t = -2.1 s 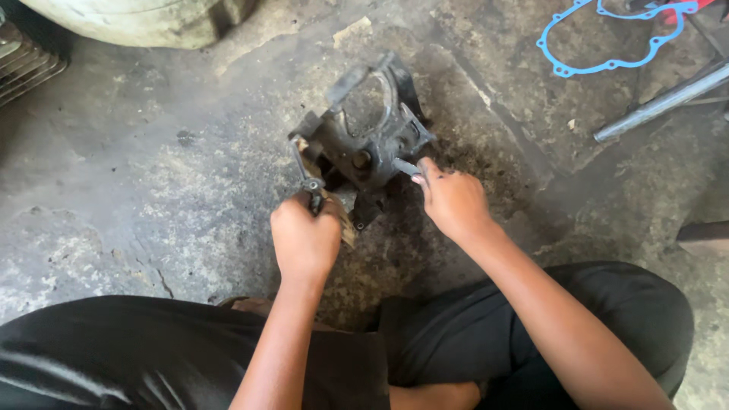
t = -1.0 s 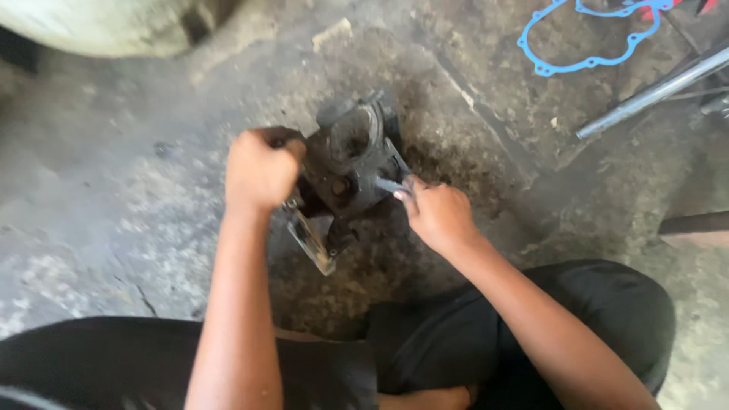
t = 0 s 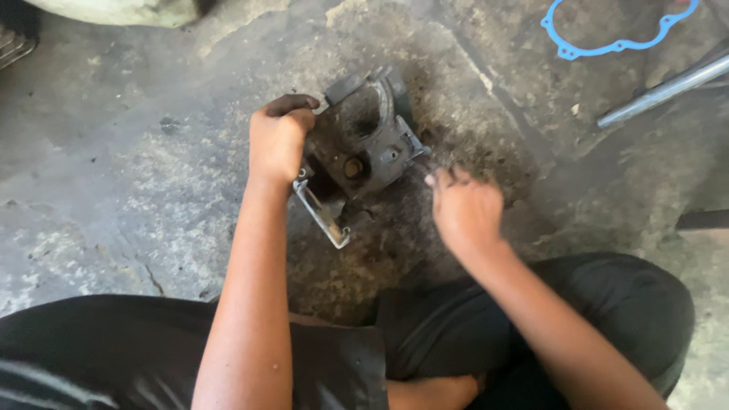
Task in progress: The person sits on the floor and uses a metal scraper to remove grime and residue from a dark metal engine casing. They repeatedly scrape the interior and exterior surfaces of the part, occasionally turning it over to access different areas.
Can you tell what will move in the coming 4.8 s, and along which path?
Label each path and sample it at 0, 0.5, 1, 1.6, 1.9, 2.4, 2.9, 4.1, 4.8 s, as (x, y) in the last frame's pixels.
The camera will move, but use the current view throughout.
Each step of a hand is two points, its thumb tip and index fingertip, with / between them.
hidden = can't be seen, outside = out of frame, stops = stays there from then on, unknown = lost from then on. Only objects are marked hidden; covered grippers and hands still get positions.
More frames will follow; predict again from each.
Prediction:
flat metal scraper: (428, 172) (413, 187) (412, 182) (415, 183) (413, 189) (410, 177) (407, 168) (411, 171) (414, 172)
left hand: (307, 118)/(316, 106) (305, 117)/(314, 106) (303, 120)/(312, 106) (296, 116)/(303, 104) (300, 122)/(310, 112) (300, 125)/(310, 117) (294, 123)/(300, 115) (290, 135)/(302, 130) (296, 134)/(309, 124)
right hand: (431, 184)/(436, 165) (414, 203)/(415, 185) (414, 201)/(410, 186) (416, 197)/(417, 179) (410, 199)/(411, 182) (405, 189)/(409, 172) (399, 177)/(406, 167) (405, 178)/(402, 166) (408, 181)/(408, 165)

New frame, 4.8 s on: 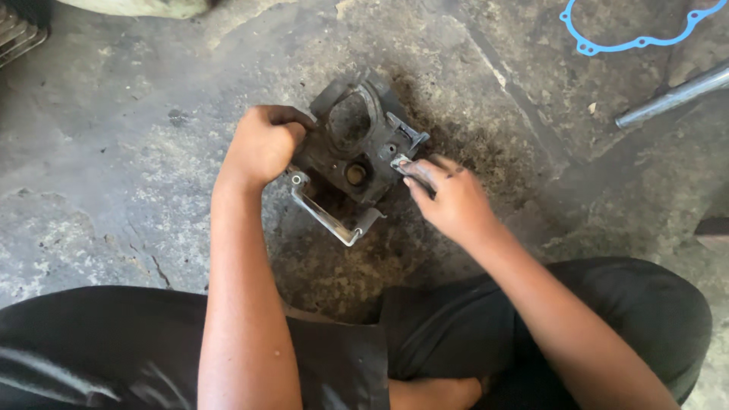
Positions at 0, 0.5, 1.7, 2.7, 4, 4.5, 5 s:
dark metal engine casing: (355, 159) (360, 160) (364, 165) (368, 163) stops
flat metal scraper: (415, 173) (406, 179) (440, 171) (439, 167) (439, 174) (437, 168) (428, 161)
left hand: (297, 134)/(310, 124) (306, 143)/(314, 127) (329, 138)/(331, 109) (327, 142)/(332, 114) (333, 140)/(337, 117) stops
right hand: (409, 182)/(409, 166) (392, 181)/(397, 170) (453, 171)/(444, 154) (435, 180)/(439, 161) (432, 178)/(428, 172) (421, 177)/(422, 159) (415, 176)/(415, 163)

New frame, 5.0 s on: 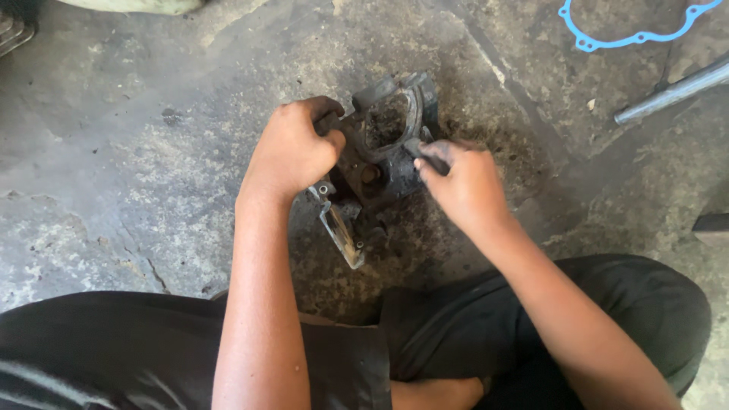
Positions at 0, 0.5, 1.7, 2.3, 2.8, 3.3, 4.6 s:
dark metal engine casing: (370, 164) (369, 164) (386, 203) (378, 163) (376, 164) (390, 194) (390, 194)
flat metal scraper: (428, 158) (402, 179) (388, 175) (407, 168) (402, 171) (421, 163) (432, 182)
left hand: (332, 137)/(336, 115) (334, 137)/(337, 115) (373, 149)/(382, 135) (337, 119)/(338, 115) (337, 123)/(343, 117) (367, 136)/(366, 134) (382, 111)/(363, 144)
right hand: (415, 173)/(414, 159) (393, 189)/(395, 171) (380, 195)/(379, 181) (404, 186)/(405, 167) (400, 188)/(401, 177) (412, 177)/(418, 151) (407, 189)/(389, 174)

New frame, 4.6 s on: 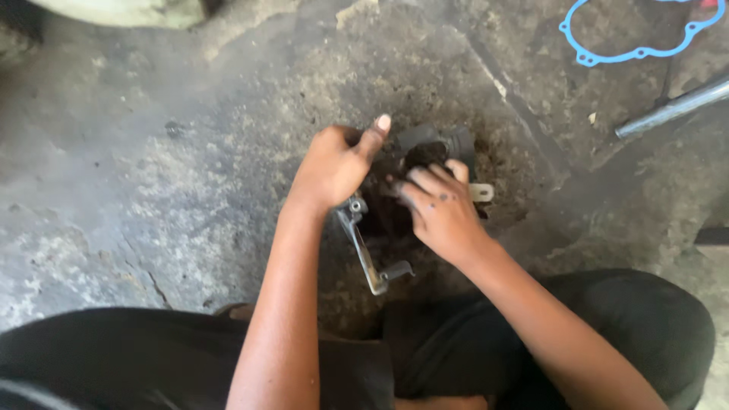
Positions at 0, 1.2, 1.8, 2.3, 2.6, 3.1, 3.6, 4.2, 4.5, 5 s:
dark metal engine casing: (401, 203) (402, 209) (403, 203) (401, 194) (404, 191) (403, 189) (400, 184) stops
flat metal scraper: (442, 191) (483, 152) (479, 149) (435, 203) (419, 231) (409, 228) (412, 215) (421, 217) (419, 221) (418, 205)
left hand: (394, 122)/(372, 153) (400, 125)/(375, 157) (393, 118)/(372, 148) (385, 110)/(367, 146) (379, 106)/(359, 148) (370, 111)/(360, 142) (361, 106)/(352, 140) (361, 109)/(354, 137) stops
right hand: (417, 198)/(399, 184) (443, 166)/(427, 150) (439, 167)/(427, 154) (424, 216)/(422, 194) (408, 240)/(410, 224) (404, 232)/(400, 216) (407, 224)/(406, 207) (407, 222)/(406, 208) (411, 228)/(410, 212) (406, 212)/(406, 194)

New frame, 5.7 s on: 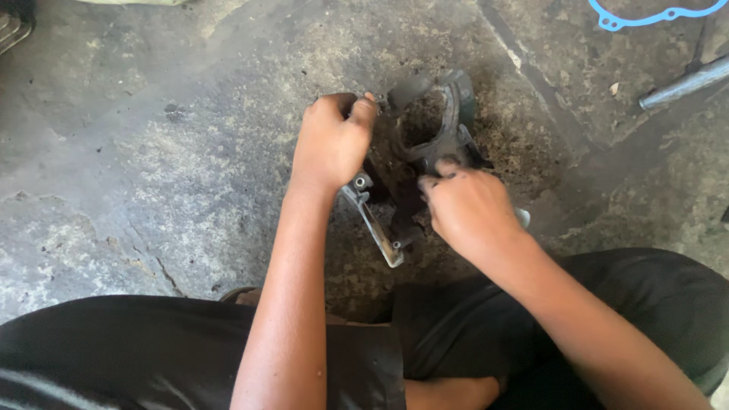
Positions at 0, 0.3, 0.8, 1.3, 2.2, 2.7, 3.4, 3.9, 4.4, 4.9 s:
flat metal scraper: (467, 197) (433, 190) (456, 180) (469, 198) (444, 181) (439, 182) (438, 189) (466, 187) (468, 189) (422, 193)
left hand: (366, 97)/(359, 119) (365, 103)/(361, 115) (376, 103)/(361, 124) (367, 109)/(358, 119) (369, 115)/(360, 122) (367, 112)/(360, 119) (367, 114)/(358, 120) (371, 112)/(362, 120) stops
right hand: (438, 201)/(430, 183) (424, 206)/(423, 194) (446, 189)/(452, 169) (432, 205)/(427, 180) (438, 195)/(444, 175) (436, 194)/(443, 169) (430, 198)/(430, 179) (432, 200)/(433, 189) (434, 193)/(429, 176) (413, 205)/(417, 190)

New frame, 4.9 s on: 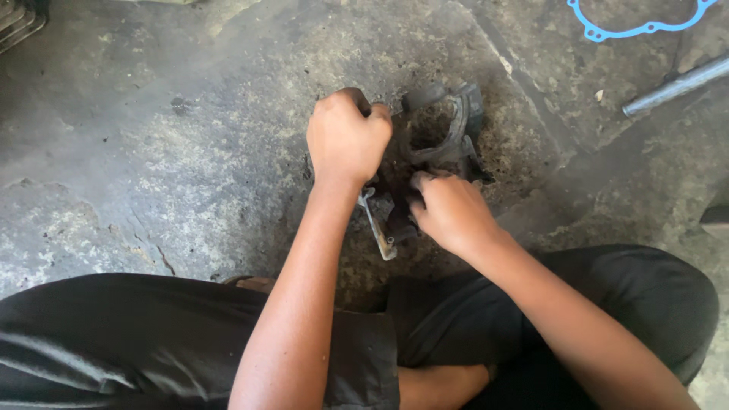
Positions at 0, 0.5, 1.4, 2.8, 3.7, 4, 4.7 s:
dark metal engine casing: (408, 167) (421, 129) (421, 128) (417, 132) (392, 96) (399, 102) (390, 106)
flat metal scraper: (424, 194) (444, 177) (435, 164) (445, 160) (680, 118) (690, 122) (444, 156)
left hand: (376, 109)/(364, 118) (347, 102)/(353, 106) (361, 113)/(358, 109) (390, 105)/(373, 111) (400, 146)/(434, 105) (408, 147)/(444, 104) (348, 84)/(334, 71)
right hand: (415, 205)/(418, 190) (438, 191)/(436, 161) (424, 166)/(430, 158) (432, 167)/(431, 162) (720, 63)/(719, 46) outside (444, 175)/(446, 136)

